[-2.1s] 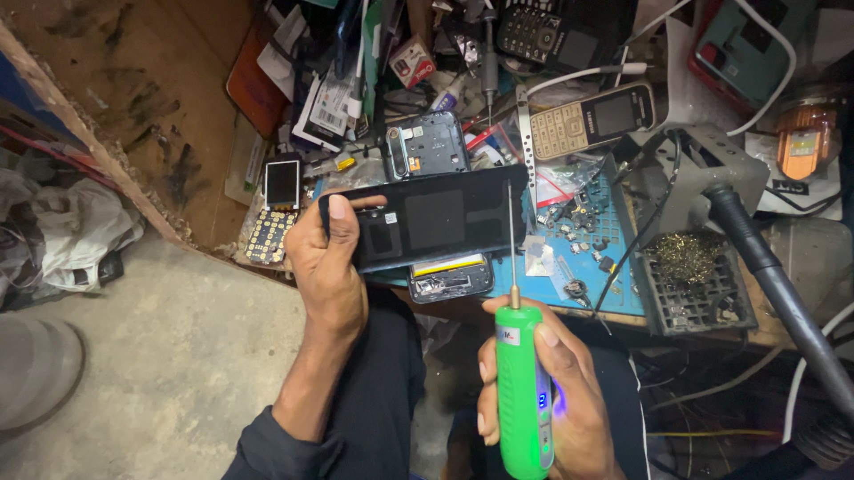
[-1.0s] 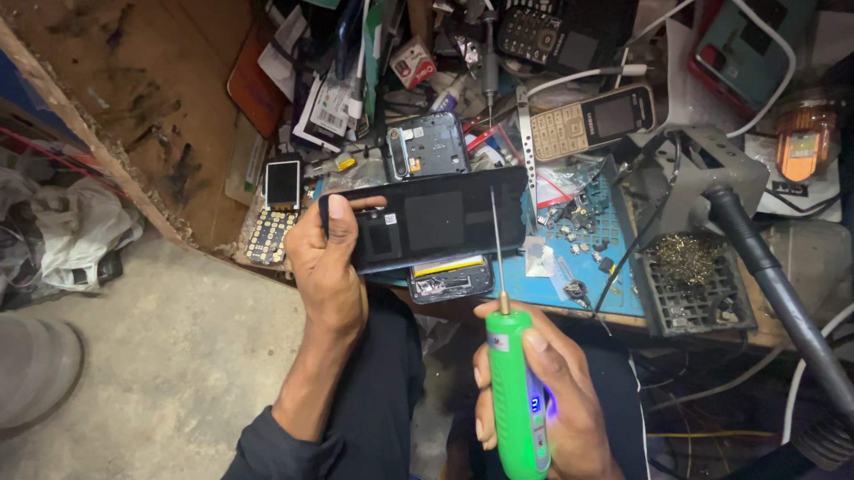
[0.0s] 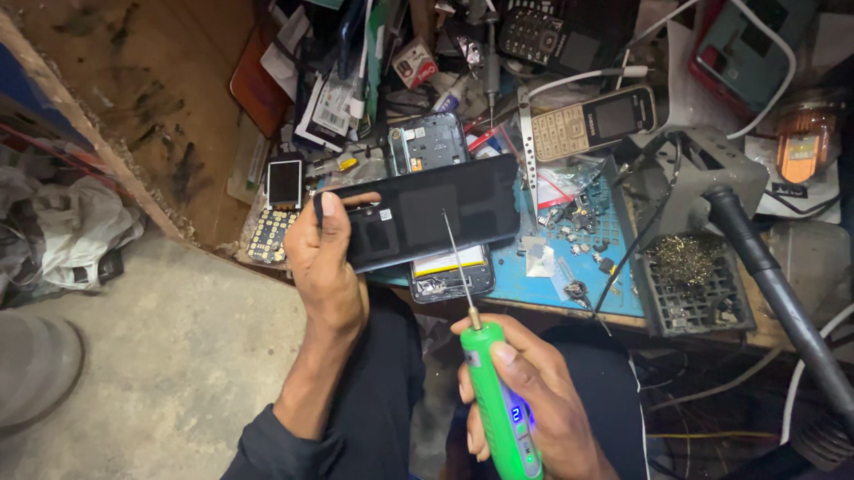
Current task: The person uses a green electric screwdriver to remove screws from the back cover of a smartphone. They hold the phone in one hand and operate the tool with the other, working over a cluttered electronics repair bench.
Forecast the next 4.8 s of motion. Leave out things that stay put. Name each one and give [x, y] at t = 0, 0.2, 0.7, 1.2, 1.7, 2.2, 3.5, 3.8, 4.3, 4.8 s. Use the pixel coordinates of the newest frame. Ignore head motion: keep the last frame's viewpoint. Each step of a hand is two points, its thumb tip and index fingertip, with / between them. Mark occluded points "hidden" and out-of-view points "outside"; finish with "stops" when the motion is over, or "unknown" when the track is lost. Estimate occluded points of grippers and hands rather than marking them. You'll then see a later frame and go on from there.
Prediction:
black smartphone back cover: [422, 213] [419, 211] [422, 213] [417, 204] [438, 231] [440, 233] [436, 225] stops
green electric screwdriver: [496, 380] [499, 379] [494, 381] [483, 395] [494, 371] [481, 368] [505, 360] [501, 362] [515, 358] [510, 360]
left hand: [328, 198]/[366, 197] [324, 198]/[363, 196] [325, 195]/[368, 197] [315, 197]/[364, 194] [338, 199]/[388, 186] [343, 203]/[388, 199] [337, 202]/[382, 200] [336, 202]/[381, 200] stops
right hand: [509, 348]/[460, 330] [510, 347]/[463, 328] [499, 354]/[459, 333] [474, 370]/[444, 352] [499, 344]/[466, 315] [480, 341]/[456, 313] [524, 324]/[484, 300] [518, 328]/[479, 301] [546, 319]/[496, 298] [538, 323]/[492, 300]

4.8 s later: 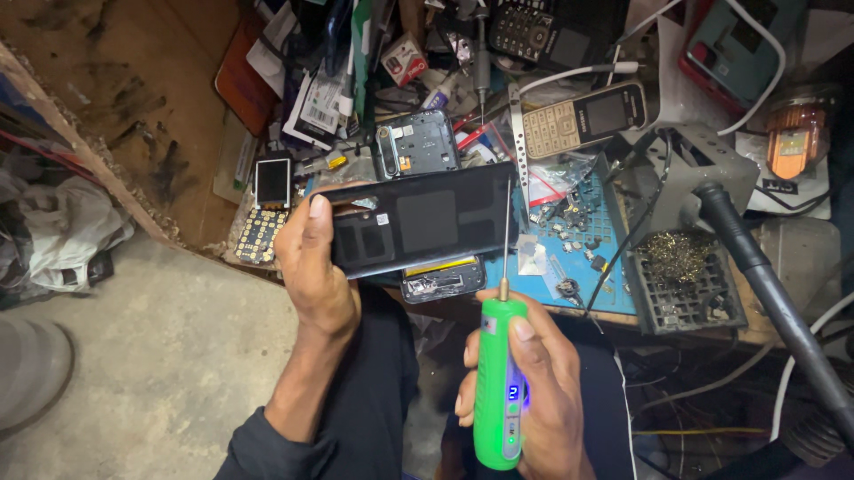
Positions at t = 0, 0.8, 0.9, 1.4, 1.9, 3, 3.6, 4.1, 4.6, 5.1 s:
black smartphone back cover: [419, 220] [426, 228] [428, 228] [427, 229] [430, 230] [432, 233] [433, 235] [431, 233] [428, 226] [426, 223]
green electric screwdriver: [500, 359] [447, 367] [435, 367] [432, 368] [429, 370] [417, 372] [415, 373] [419, 372] [427, 370] [436, 366]
left hand: [315, 202]/[363, 193] [296, 208]/[367, 194] [295, 205]/[366, 192] [305, 204]/[374, 198] [315, 205]/[368, 200] [308, 207]/[373, 198] stops
right hand: [527, 321]/[482, 298] [443, 345]/[420, 314] [430, 344]/[408, 315] [425, 348]/[404, 315] [422, 349]/[404, 317] [407, 353]/[392, 318] [404, 355]/[389, 322] [407, 351]/[393, 319] [418, 349]/[402, 315] [429, 343]/[411, 310]

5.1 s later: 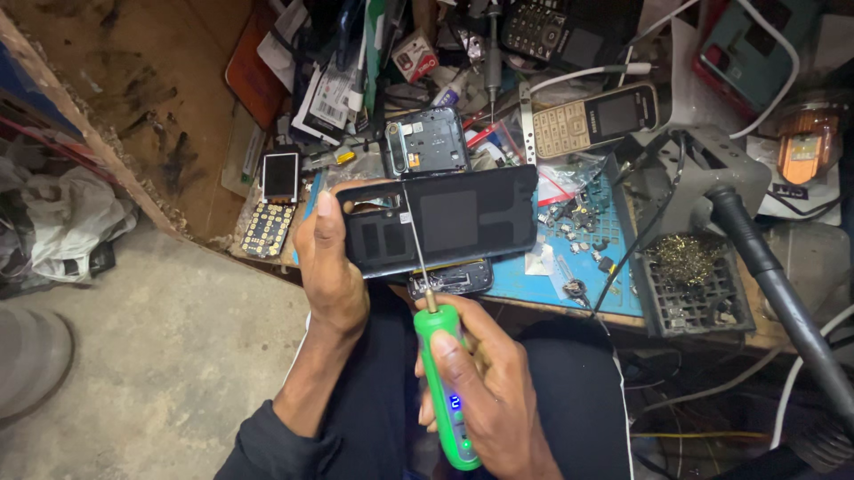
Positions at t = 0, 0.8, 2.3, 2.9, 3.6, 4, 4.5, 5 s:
green electric screwdriver: [444, 363] [446, 361] [451, 372] [485, 354] [495, 350] [502, 349] [506, 345] [511, 343]
left hand: [318, 200]/[381, 191] [328, 199]/[385, 194] [341, 207]/[384, 201] [346, 197]/[384, 203] [340, 199]/[380, 203] [339, 197]/[375, 196] [332, 197]/[370, 197] [329, 198]/[370, 198]
right hand: [438, 340]/[419, 306] [441, 338]/[422, 305] [448, 348]/[421, 315] [500, 319]/[464, 290] [513, 314]/[473, 288] [525, 310]/[480, 284] [531, 307]/[488, 280] [541, 306]/[495, 279]

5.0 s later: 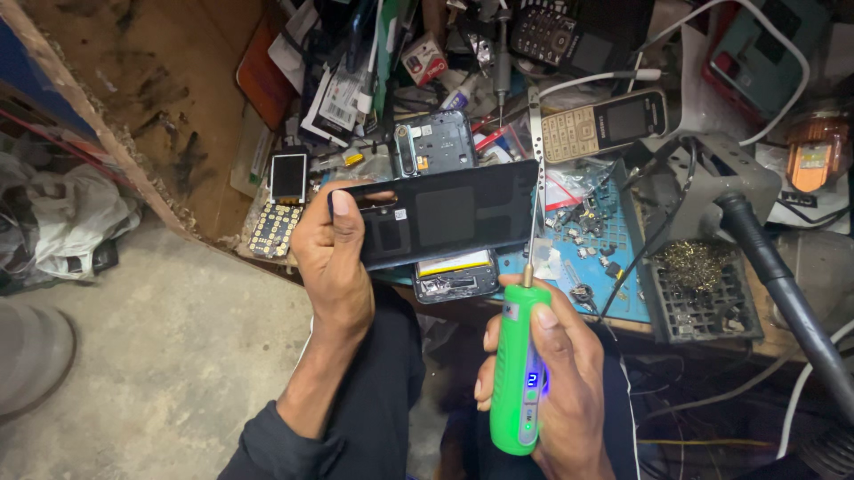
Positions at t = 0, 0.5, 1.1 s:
black smartphone back cover: [435, 215] [425, 196] [418, 173]
green electric screwdriver: [520, 347] [519, 349] [490, 368]
left hand: [342, 197]/[381, 198] [326, 194]/[358, 179] [327, 187]/[344, 161]
right hand: [552, 310]/[505, 282] [550, 308]/[500, 285] [497, 336]/[462, 308]

